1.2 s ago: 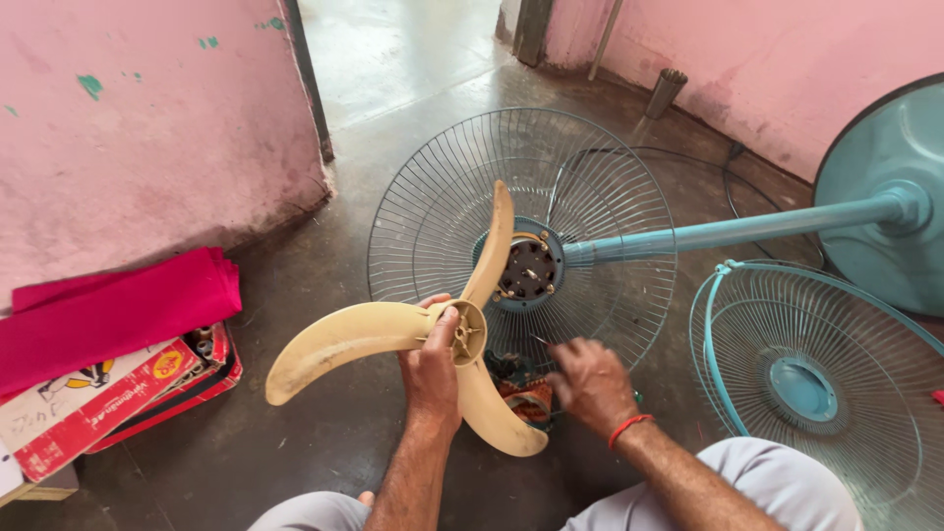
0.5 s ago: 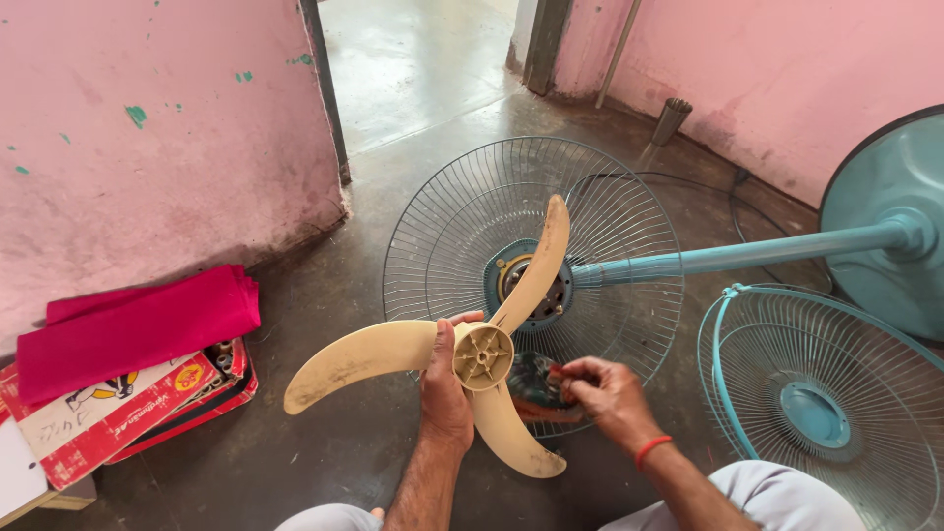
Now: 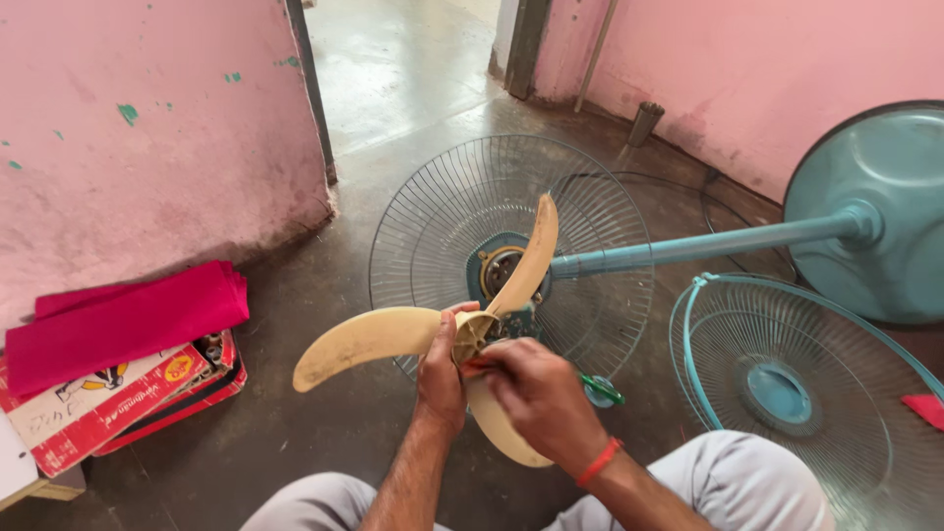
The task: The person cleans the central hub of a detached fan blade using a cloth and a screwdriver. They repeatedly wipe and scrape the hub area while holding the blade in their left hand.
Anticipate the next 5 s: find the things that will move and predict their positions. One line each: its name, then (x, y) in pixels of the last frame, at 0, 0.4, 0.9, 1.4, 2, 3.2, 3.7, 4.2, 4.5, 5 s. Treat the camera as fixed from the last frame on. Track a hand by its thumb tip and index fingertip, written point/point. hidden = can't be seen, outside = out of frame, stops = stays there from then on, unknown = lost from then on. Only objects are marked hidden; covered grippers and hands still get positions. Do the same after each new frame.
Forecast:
cream three-bladed fan blade: (470, 336) (457, 324) (465, 328) (439, 316) (423, 321) (437, 319) stops
green and orange patterned cloth: (499, 351) (494, 380) (487, 358) (498, 353) (568, 363) (548, 407) (551, 393) (568, 376) (618, 356) (552, 400)
left hand: (442, 314)/(474, 304) (422, 303)/(444, 294) (428, 302)/(448, 298) (403, 301)/(419, 292) (382, 302)/(405, 292) (391, 296)/(427, 289) (385, 296)/(422, 286) (396, 295)/(432, 286) (386, 296)/(423, 285) (393, 294)/(431, 281)
right hand: (500, 372)/(491, 355) (497, 397)/(497, 377) (488, 380)/(484, 361) (506, 389)/(496, 375) (594, 365)/(584, 351) (542, 397)/(541, 389) (540, 384)/(545, 375) (566, 352)/(562, 347) (639, 322)/(626, 333) (549, 385)/(549, 395)

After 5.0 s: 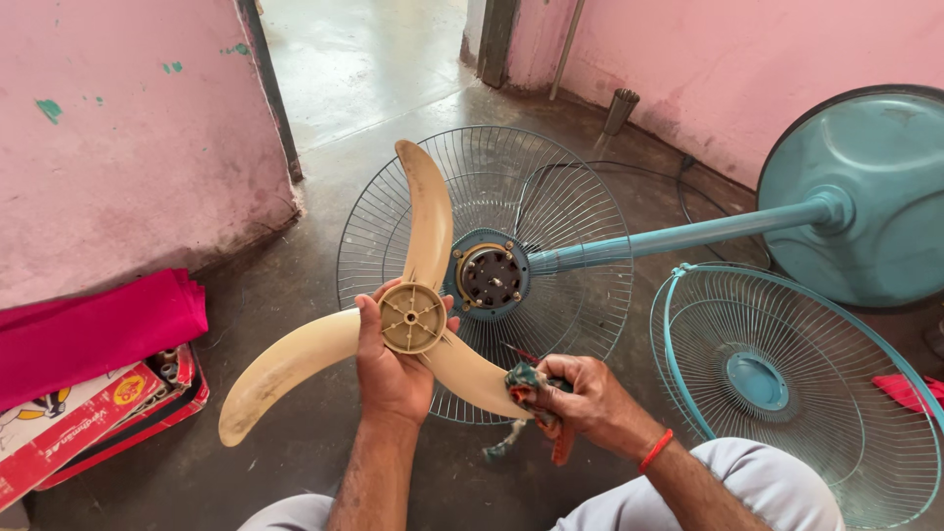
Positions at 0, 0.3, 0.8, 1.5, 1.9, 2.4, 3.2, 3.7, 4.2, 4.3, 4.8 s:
cream three-bladed fan blade: (410, 317) (417, 316) (429, 324) (437, 317) (429, 320) (425, 317) (421, 318) (426, 313) (434, 313) (436, 314) (425, 312)
green and orange patterned cloth: (533, 401) (540, 403) (510, 387) (487, 352) (471, 357) (501, 364) (500, 365) (540, 385) (489, 382) (490, 383) (477, 388)
green-handled screwdriver: (525, 357) (525, 357) (525, 357) (525, 357) (525, 357) (534, 352) (549, 345) (560, 329) (502, 326) (507, 331) (541, 384)
left hand: (358, 297)/(400, 281) (363, 301)/(405, 283) (384, 304)/(413, 298) (459, 325)/(427, 290) (455, 335)/(426, 290) (446, 337)/(416, 288) (436, 322)/(414, 289) (436, 310)/(419, 287) (453, 320)/(421, 284) (456, 327)/(420, 286) (448, 328)/(412, 284)
right hand: (528, 386)/(529, 396) (527, 388)/(526, 402) (501, 381)/(511, 373) (490, 366)/(482, 349) (496, 349)/(497, 339) (562, 387)/(566, 375) (548, 376)/(546, 373) (563, 363)/(558, 366) (490, 354)/(486, 356) (497, 359)/(492, 361) (552, 404)/(539, 374)

